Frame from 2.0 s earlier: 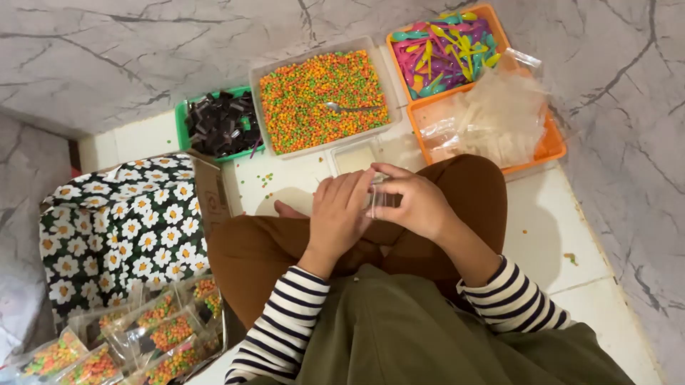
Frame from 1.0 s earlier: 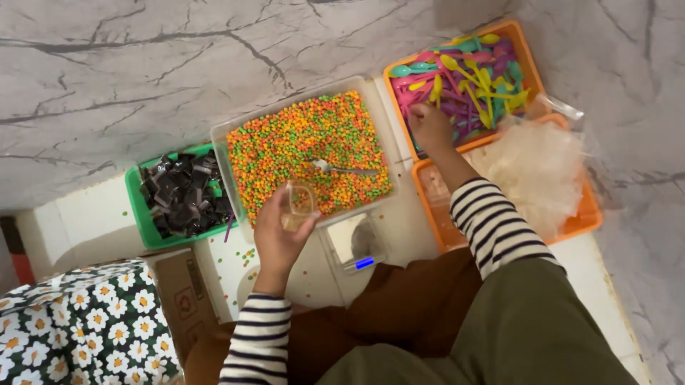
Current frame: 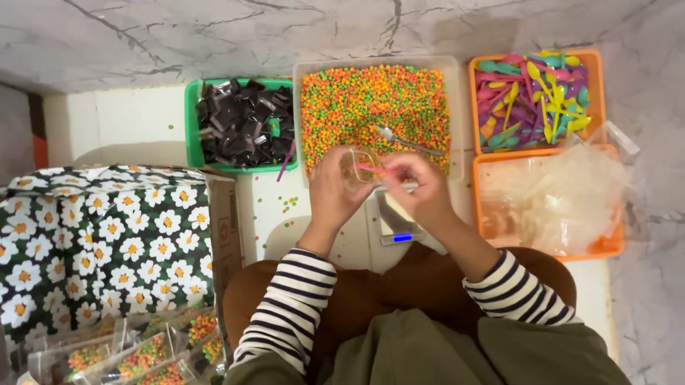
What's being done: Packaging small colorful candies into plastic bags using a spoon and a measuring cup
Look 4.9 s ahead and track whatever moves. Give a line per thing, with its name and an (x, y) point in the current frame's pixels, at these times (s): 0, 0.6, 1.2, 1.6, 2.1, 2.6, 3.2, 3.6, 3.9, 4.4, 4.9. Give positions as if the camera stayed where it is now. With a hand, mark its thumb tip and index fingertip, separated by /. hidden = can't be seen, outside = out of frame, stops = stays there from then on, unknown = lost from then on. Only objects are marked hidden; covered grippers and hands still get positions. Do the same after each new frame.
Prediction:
clear plastic zip bag: (360, 169) (307, 140) (309, 141) (307, 139) (318, 138) (333, 140) (313, 137) (317, 136) (325, 137) (322, 139) (305, 137)
small pink plastic spoon: (374, 169) (307, 149) (307, 144) (300, 145) hidden hidden hidden hidden hidden hidden hidden
metal spoon: (405, 141) (401, 143) (394, 132) (387, 116) (387, 136) (376, 119) (393, 123) (386, 133) (390, 115) (367, 109) (379, 133)
left hand: (378, 188)/(350, 149) (334, 149)/(283, 118) (324, 148)/(298, 123) (330, 143)/(295, 121) (341, 150)/(301, 115) (350, 162)/(315, 120) (337, 146)/(297, 119) (339, 147)/(296, 116) (344, 153)/(308, 119) (344, 153)/(304, 120) (336, 145)/(281, 116)
right hand: (382, 177)/(387, 167) (427, 157)/(431, 145) (418, 141)/(418, 132) (408, 111)/(406, 106) (402, 127)/(393, 130) (410, 96)/(403, 106) (417, 122)/(412, 122) (403, 126)/(393, 130) (428, 102)/(419, 106) (401, 98)/(395, 100) (390, 129)/(383, 129)

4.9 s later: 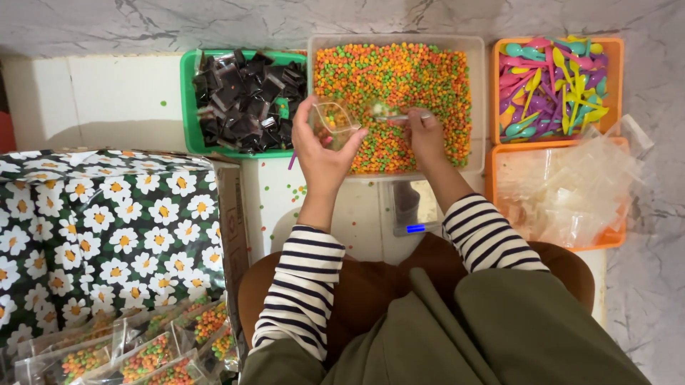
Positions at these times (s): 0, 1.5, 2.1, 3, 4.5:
clear plastic zip bag: (334, 121) (331, 117) (359, 118) (354, 121) (461, 357)
metal spoon: (397, 117) (403, 122) (431, 87) (432, 134) (424, 128)
left hand: (368, 131)/(308, 97) (366, 125)/(309, 94) (384, 133)/(342, 97) (371, 134)/(347, 95) (459, 372)/(464, 372)
right hand: (412, 112)/(404, 112) (420, 116)/(410, 118) (482, 74)/(472, 78) (445, 154)/(443, 144) (481, 347)/(485, 350)

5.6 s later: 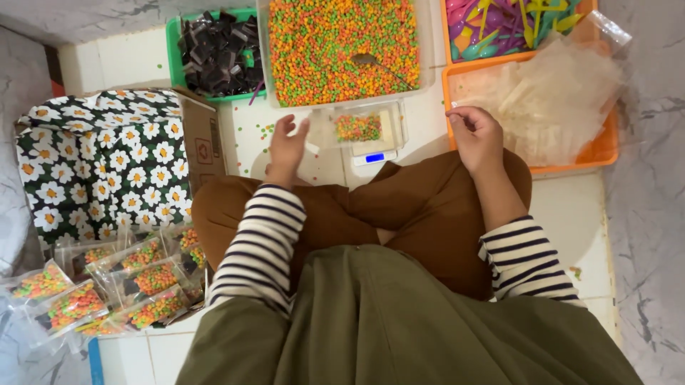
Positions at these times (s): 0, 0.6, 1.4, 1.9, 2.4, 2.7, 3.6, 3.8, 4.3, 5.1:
clear plastic zip bag: (353, 127) (353, 127) (355, 130) (319, 166) (233, 155) (142, 94) (167, 75) (168, 74) (172, 72) (173, 67)
dark chocolate sachet: hidden hidden hidden hidden hidden hidden (246, 47) (221, 33) (201, 38) (161, 55)
left hand: (308, 120)/(291, 117) (284, 133)/(283, 129) (337, 135)/(335, 136) (307, 165)/(303, 162) (247, 178)/(209, 120) (175, 83)/(134, 78) (199, 72)/(163, 68) (200, 69)/(160, 65) (205, 67)/(158, 62) (209, 63)/(157, 54)
right hand: (453, 117)/(449, 111) (454, 122)/(451, 118) (449, 126)/(447, 121) (355, 143)/(349, 122) (256, 124)/(250, 121) (253, 63)/(249, 61) (243, 44)/(245, 43) (225, 25)/(229, 25) (209, 28)/(207, 23) (167, 44)/(159, 40)

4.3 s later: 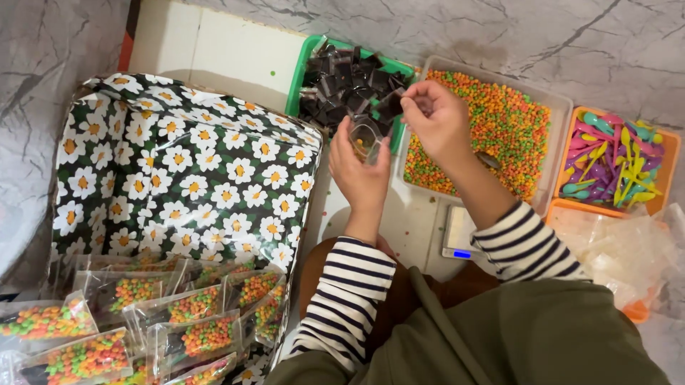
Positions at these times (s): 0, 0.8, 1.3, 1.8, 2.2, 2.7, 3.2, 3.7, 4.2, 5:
clear plastic zip bag: (365, 141) (381, 145) (399, 163) (453, 248) outside outside outside outside outside outside
dark chocolate sachet: (390, 105) (382, 132) (395, 155) (447, 268) outside outside outside outside outside hidden
left hand: (387, 141)/(345, 119) (404, 146)/(360, 118) (411, 158)/(382, 129) (444, 220)/(439, 201) outside/(527, 337) outside outside outside outside outside
right hand: (406, 102)/(407, 96) (396, 124)/(394, 120) (403, 152)/(407, 149) (442, 245)/(440, 241) outside outside outside outside outside outside

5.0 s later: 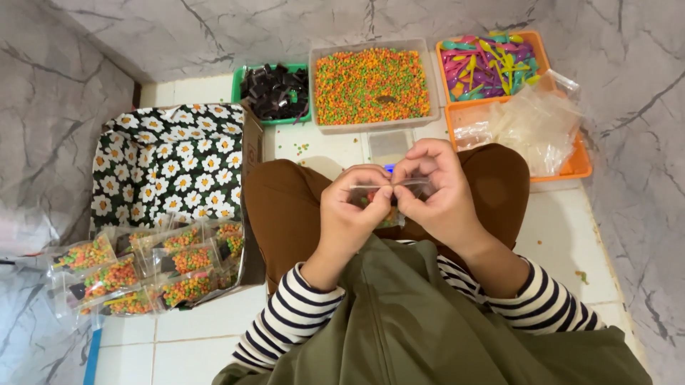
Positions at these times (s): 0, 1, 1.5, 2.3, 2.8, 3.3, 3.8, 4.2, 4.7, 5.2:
clear plastic zip bag: (389, 202) (148, 250) (145, 296) (128, 291) stops
small pink plastic spoon: hidden (108, 260) (115, 300) hidden hidden hidden hidden hidden hidden (123, 273)
clear plastic zip bag: hidden hidden hidden hidden hidden hidden (530, 139) (546, 120) (423, 138) (376, 163)
left hand: (391, 188)/(388, 187) (113, 272)/(106, 267) (95, 313)/(85, 316) (236, 159)/(232, 152) (360, 173)/(355, 167) (357, 172)/(351, 169) (356, 169)/(350, 166) (362, 160)/(360, 155) (385, 142)/(389, 132) (383, 167)/(375, 149)

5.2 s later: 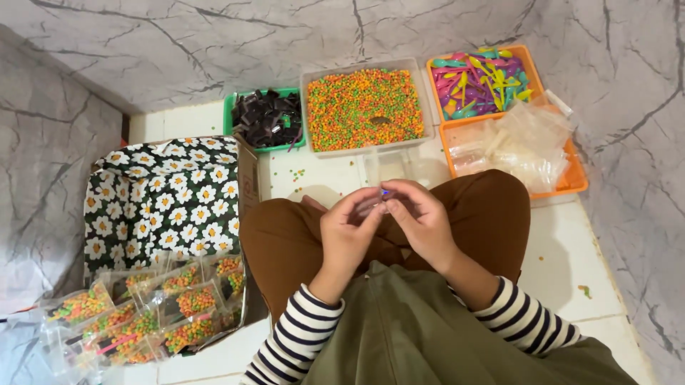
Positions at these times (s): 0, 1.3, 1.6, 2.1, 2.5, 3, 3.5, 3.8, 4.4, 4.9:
clear plastic zip bag: (380, 203) (374, 210) (379, 198) (380, 205) (392, 203) (377, 156) (378, 142) (379, 140) (355, 132) (340, 138)
small purple plastic spoon: hidden hidden hidden hidden hidden hidden hidden (463, 101) (376, 102) (338, 136)
left hand: (387, 208)/(378, 189) (396, 228)/(388, 238) (379, 227)/(362, 188) (354, 219)/(354, 185) (396, 220)/(400, 178) (393, 170)/(372, 128) (392, 157)/(375, 124) (393, 155)/(375, 123) (373, 142)/(344, 108) (359, 143)/(335, 111)
right hand: (388, 202)/(387, 183) (392, 220)/(387, 205) (396, 219)/(396, 191) (399, 229)/(399, 198) (390, 210)/(390, 197) (456, 114)/(455, 111) (437, 105)/(441, 108) (450, 103)/(452, 107) (373, 138)/(376, 114) (354, 143)/(351, 138)

